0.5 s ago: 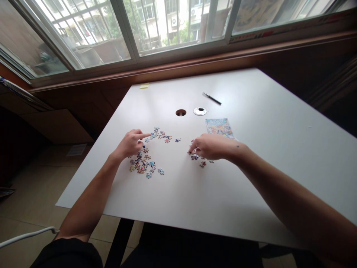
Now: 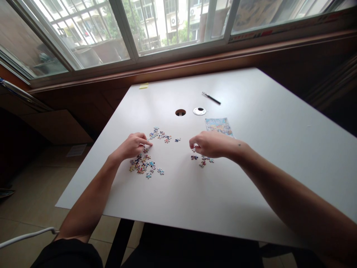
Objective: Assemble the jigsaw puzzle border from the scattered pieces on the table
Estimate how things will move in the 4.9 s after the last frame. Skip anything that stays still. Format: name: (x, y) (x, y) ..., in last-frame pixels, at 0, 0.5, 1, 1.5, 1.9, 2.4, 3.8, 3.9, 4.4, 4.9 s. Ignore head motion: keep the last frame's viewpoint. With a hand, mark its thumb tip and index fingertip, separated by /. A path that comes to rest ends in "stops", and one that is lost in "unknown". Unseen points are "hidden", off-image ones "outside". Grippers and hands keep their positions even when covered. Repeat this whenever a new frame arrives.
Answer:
dark blue and white puzzle piece: (178, 140) (178, 140) (178, 140) (178, 140) (178, 140) (178, 140) (178, 140) (178, 140) (177, 141) (181, 149)
left hand: (140, 145)/(152, 146) (139, 144)/(147, 147) (145, 149)/(154, 151) (145, 142)/(153, 137) (148, 146)/(155, 148) (150, 146)/(158, 145) (151, 143)/(159, 143) (157, 150)/(168, 148) (166, 152)/(177, 145) (166, 150)/(174, 144)
right hand: (199, 148)/(195, 151) (199, 149)/(196, 153) (197, 151)/(193, 153) (197, 154)/(184, 154) (199, 148)/(192, 151) (199, 156)/(188, 158) (204, 153)/(204, 158) (204, 152)/(202, 156) (199, 149)/(193, 147) (197, 154)/(182, 145)

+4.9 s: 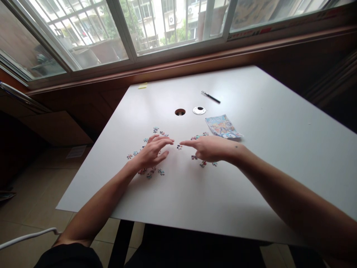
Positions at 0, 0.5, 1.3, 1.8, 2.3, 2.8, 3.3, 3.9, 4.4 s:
bunch of colourful puzzle pieces: (148, 170) (148, 170) (148, 170) (148, 170) (148, 170) (148, 170) (148, 170) (148, 170) (127, 154)
left hand: (167, 151)/(174, 144) (167, 151)/(173, 144) (152, 140)/(156, 136) (163, 147)/(171, 139) (140, 138)/(143, 138) (138, 138)/(138, 138) (138, 145)/(136, 146) (129, 154)/(132, 147) (134, 165)/(139, 139)
right hand: (197, 154)/(182, 145) (205, 150)/(198, 150) (203, 154)/(198, 154) (195, 156)/(181, 144) (197, 150)/(187, 147) (163, 168)/(153, 162) (160, 182)/(150, 167) (162, 185)/(149, 177) (159, 208)/(140, 193)

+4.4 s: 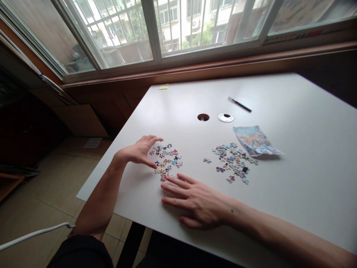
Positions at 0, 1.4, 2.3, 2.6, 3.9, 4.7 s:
bunch of colourful puzzle pieces: (166, 160) (181, 156) stops
left hand: (155, 168)/(162, 142) (157, 156)/(162, 140) (158, 162)/(163, 161) (164, 167)/(172, 165) (169, 151)/(171, 149) (169, 161)/(174, 158)
right hand: (183, 222)/(163, 201) (199, 175)/(190, 172) (197, 178)/(196, 180) (197, 178)/(196, 180) (194, 185)/(188, 183) (195, 184)/(188, 183)

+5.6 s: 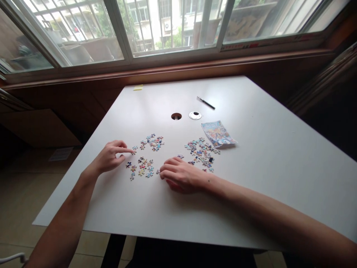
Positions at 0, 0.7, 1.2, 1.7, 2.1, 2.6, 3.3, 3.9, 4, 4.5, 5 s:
bunch of colourful puzzle pieces: (146, 156) (146, 156) (146, 156) (146, 156) (146, 156) (146, 156) (146, 156) (146, 156) (146, 156) (145, 161) (140, 153)
left hand: (122, 154)/(134, 153) (125, 154)/(133, 152) (140, 155)/(145, 146) (148, 160)/(152, 159) (138, 148)/(143, 142) (144, 155)/(152, 147) (146, 141)/(155, 137) (149, 142)/(161, 140) (148, 142)/(158, 144) (147, 177)/(145, 146) (169, 164)/(161, 139)
right hand: (168, 181)/(162, 180) (169, 181)/(163, 181) (168, 181)/(163, 181) (168, 180)/(162, 181) (169, 180)/(163, 181) (168, 181)/(163, 181) (169, 181)/(163, 180) (170, 180)/(164, 180) (169, 181)/(164, 180) (162, 185)/(153, 178) (195, 159)/(189, 143)

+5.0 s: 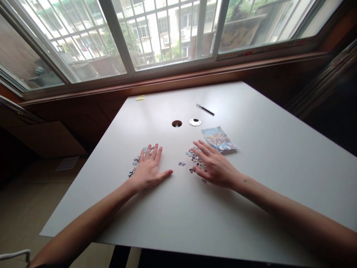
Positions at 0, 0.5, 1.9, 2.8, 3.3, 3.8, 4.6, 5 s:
bunch of colourful puzzle pieces: (197, 159) (205, 160) (201, 160) (193, 157) (190, 157) (190, 152) stops
left hand: (171, 171)/(163, 147) (154, 170)/(147, 149) (213, 180)/(209, 154) (187, 168)/(192, 147) (176, 162)/(182, 156) (180, 159)/(185, 158) (184, 164)/(190, 155) (181, 154)/(189, 153)
right hand: (196, 166)/(190, 150) (219, 170)/(215, 154) (210, 161)/(204, 147) (211, 166)/(202, 158) (206, 161)/(202, 162) (201, 162)/(194, 160) (204, 159)/(201, 158) (204, 169)/(196, 164)

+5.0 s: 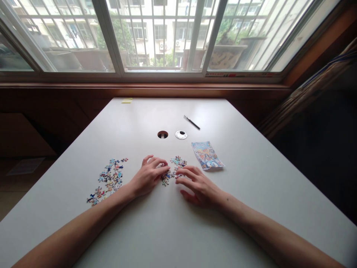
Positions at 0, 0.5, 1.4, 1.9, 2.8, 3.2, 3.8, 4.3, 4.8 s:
teal puzzle piece: hidden hidden (181, 159) (182, 156) (191, 151) (184, 167) (160, 189) (158, 186) (160, 176)
bunch of colourful puzzle pieces: (109, 181) (109, 181) (109, 181) (109, 181) (109, 181) (109, 181) (103, 179) stops
bunch of colourful puzzle pieces: (175, 170) (175, 170) (176, 170) (176, 170) (180, 162) (177, 161) stops
left hand: (163, 171)/(171, 171) (164, 177)/(173, 170) (161, 171)/(166, 171) (166, 185)/(163, 164) (195, 172)/(185, 150) (177, 190)/(173, 165) (143, 191)/(145, 166) (156, 186)/(160, 182) (156, 178)/(160, 175)
right hand: (184, 191)/(177, 185) (185, 178)/(179, 171) (184, 161)/(180, 159) (182, 155)/(180, 156) (193, 154)/(190, 154) (187, 169)/(184, 169) (165, 188)/(158, 191) (170, 176)/(166, 175) (180, 171)/(173, 168)

